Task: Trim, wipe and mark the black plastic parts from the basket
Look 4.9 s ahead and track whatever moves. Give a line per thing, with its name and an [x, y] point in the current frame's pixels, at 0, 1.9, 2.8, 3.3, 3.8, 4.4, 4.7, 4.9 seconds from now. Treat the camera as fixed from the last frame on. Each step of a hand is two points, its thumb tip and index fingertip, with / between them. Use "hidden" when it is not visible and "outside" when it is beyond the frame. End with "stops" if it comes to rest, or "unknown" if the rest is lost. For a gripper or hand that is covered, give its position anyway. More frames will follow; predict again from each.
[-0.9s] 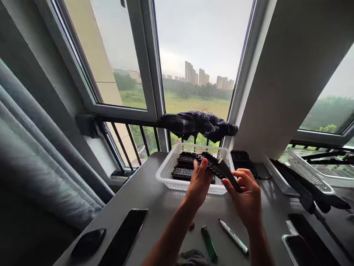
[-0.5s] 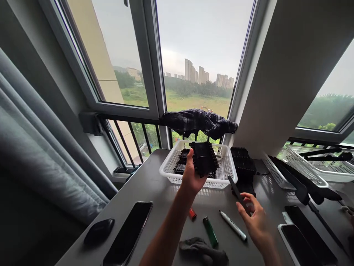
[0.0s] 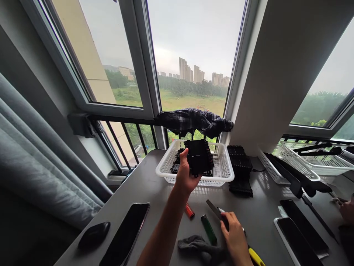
black square plastic part: [199, 157] [202, 163] [206, 163] [200, 160] [199, 160] [191, 158] [196, 158] [201, 163]
metal file with yellow handle: [230, 228] [225, 219] stops
gray wiping cloth: [202, 249] [223, 162] [224, 165] [220, 166] [211, 167] [215, 165] [221, 165] [222, 167]
left hand: [189, 148]/[200, 147] [198, 163]/[198, 156] [196, 169]/[193, 156] [200, 171]/[199, 159] [198, 174]/[197, 159] [192, 171]/[189, 155] [197, 155]/[198, 156] [201, 159]/[204, 160]
right hand: [223, 221]/[219, 216] [226, 158]/[223, 155] [224, 160]/[221, 154] [219, 166]/[222, 152] [220, 163]/[219, 155] [210, 166]/[207, 162] [218, 162]/[215, 164] [218, 162]/[216, 165]

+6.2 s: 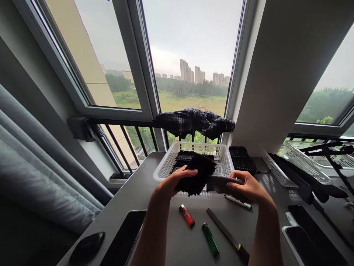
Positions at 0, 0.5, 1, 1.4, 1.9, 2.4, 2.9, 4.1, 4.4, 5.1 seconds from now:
black square plastic part: [197, 174] [197, 171] [202, 171] [201, 168] [203, 169] [204, 168] [206, 172] [201, 170] [200, 166] [207, 167]
gray wiping cloth: [222, 185] [221, 176] [223, 176] [224, 172] [222, 169] [219, 175] [222, 172] [220, 176] [216, 187] [210, 178]
left hand: [197, 172]/[195, 173] [198, 168]/[199, 168] [198, 163]/[205, 166] [193, 154]/[206, 156] [192, 154]/[210, 158] [195, 155]/[212, 159] [198, 157]/[211, 161] [195, 156]/[207, 160] [194, 154]/[207, 159] [206, 161]/[214, 163]
right hand: [227, 185]/[233, 188] [224, 173]/[224, 174] [220, 168]/[219, 171] [228, 161]/[224, 166] [225, 161]/[222, 161] [221, 166]/[217, 170] [223, 166]/[221, 170] [218, 169]/[215, 172] [212, 179]/[210, 184] [213, 171]/[207, 173]

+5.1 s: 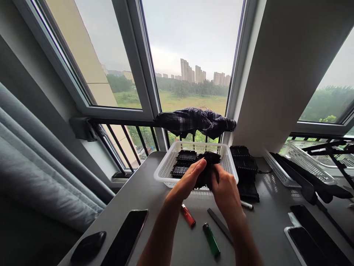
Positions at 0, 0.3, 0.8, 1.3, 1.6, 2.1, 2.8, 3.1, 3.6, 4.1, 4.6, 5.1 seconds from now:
black square plastic part: [207, 167] [203, 164] [201, 163] [198, 161] [199, 161] [202, 162] [214, 177] [217, 179] [209, 170] [208, 168] [216, 177] [216, 182]
gray wiping cloth: [211, 177] [206, 183] [210, 178] [206, 177] [204, 176] [207, 184] [226, 170] [231, 175] [216, 178] [212, 191] [227, 176] [229, 177]
left hand: [207, 160]/[215, 163] [198, 152]/[210, 158] [193, 151]/[209, 154] [185, 150]/[199, 148] [190, 150]/[207, 154] [190, 152]/[206, 155] [210, 163]/[225, 166] [215, 167]/[225, 164] [199, 156]/[215, 160] [196, 155]/[209, 162] [211, 162]/[225, 169] [215, 164]/[229, 173]
right hand: [214, 171]/[208, 173] [207, 176]/[202, 181] [212, 175]/[207, 168] [210, 182]/[203, 186] [210, 182]/[203, 187] [209, 184]/[204, 188] [228, 167]/[228, 163] [226, 170]/[223, 166] [212, 175]/[209, 169] [210, 185]/[204, 185] [221, 173]/[219, 168] [222, 172]/[220, 167]

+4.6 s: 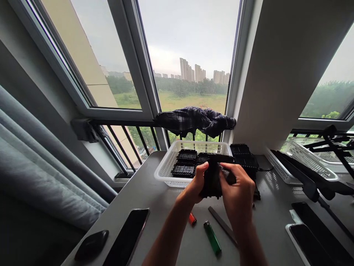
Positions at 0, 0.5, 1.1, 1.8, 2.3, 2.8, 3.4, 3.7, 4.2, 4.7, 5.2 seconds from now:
black square plastic part: [215, 175] [215, 180] [205, 165] [201, 164] [208, 168] [204, 165] [211, 172] [206, 165] [212, 171] [208, 169] [198, 162]
gray wiping cloth: [226, 174] [228, 175] [208, 187] [203, 189] [218, 171] [202, 182] [215, 165] [206, 172] [221, 166] [222, 168] [201, 186]
left hand: [210, 160]/[224, 168] [214, 163]/[228, 171] [194, 151]/[211, 156] [190, 151]/[205, 154] [198, 154]/[212, 156] [192, 151]/[207, 155] [205, 156]/[218, 162] [200, 153]/[212, 159] [207, 155]/[216, 162] [206, 153]/[214, 157] [191, 148]/[201, 150]
right hand: [220, 171]/[218, 166] [221, 170]/[219, 165] [208, 183]/[200, 176] [204, 188]/[194, 190] [224, 172]/[217, 160] [206, 185]/[192, 175] [221, 172]/[212, 154] [211, 179]/[197, 164] [223, 172]/[214, 154] [224, 173]/[215, 158] [206, 188]/[190, 178]

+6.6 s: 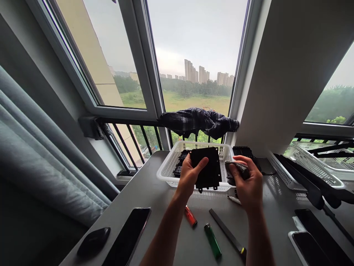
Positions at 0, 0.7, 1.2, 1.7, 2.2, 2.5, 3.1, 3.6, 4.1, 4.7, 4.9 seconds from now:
black square plastic part: [206, 168] [200, 166] [214, 176] [210, 174] [206, 170] [214, 178] [202, 165] [213, 179] [198, 162] [211, 158] [214, 161]
gray wiping cloth: [235, 172] [224, 179] [242, 166] [217, 176] [233, 176] [226, 168] [199, 195] [218, 166] [208, 191] [232, 166] [236, 164]
left hand: [209, 158]/[204, 153] [198, 153]/[196, 152] [215, 161]/[214, 157] [210, 157]/[209, 158] [202, 154]/[204, 155] [212, 161]/[213, 159] [192, 150]/[200, 151] [209, 157]/[220, 164] [192, 152]/[194, 154] [210, 163]/[208, 153] [210, 165]/[207, 151]
right hand: [230, 165]/[231, 160] [217, 172]/[221, 177] [238, 161]/[240, 156] [219, 175]/[207, 169] [233, 181]/[222, 169] [229, 171]/[223, 157] [207, 197]/[189, 196] [223, 171]/[217, 156] [218, 195]/[198, 185] [230, 168]/[229, 161] [236, 165]/[236, 159]

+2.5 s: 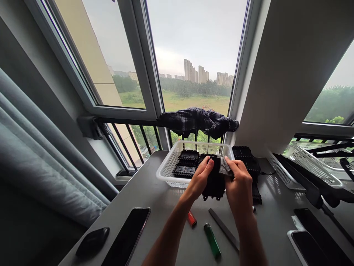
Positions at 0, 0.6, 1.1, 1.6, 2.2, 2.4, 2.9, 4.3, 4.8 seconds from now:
black square plastic part: [213, 177] [201, 164] [212, 179] [197, 162] [211, 157] [214, 161] [208, 162] [203, 160] [219, 180]
gray wiping cloth: [226, 168] [198, 195] [218, 165] [207, 190] [231, 166] [236, 163] [238, 163] [227, 172] [247, 163]
left hand: [212, 161]/[213, 158] [191, 150]/[200, 150] [209, 157]/[220, 163] [192, 152]/[194, 154] [210, 163]/[207, 153] [210, 165]/[207, 151] [212, 161]/[207, 151] [204, 155]/[200, 146] [223, 176]/[222, 164]
right hand: [228, 171]/[223, 157] [207, 197]/[188, 196] [222, 171]/[216, 156] [218, 194]/[198, 185] [229, 168]/[229, 161] [235, 165]/[236, 158] [233, 160]/[233, 159] [219, 170]/[223, 173] [243, 158]/[246, 163]

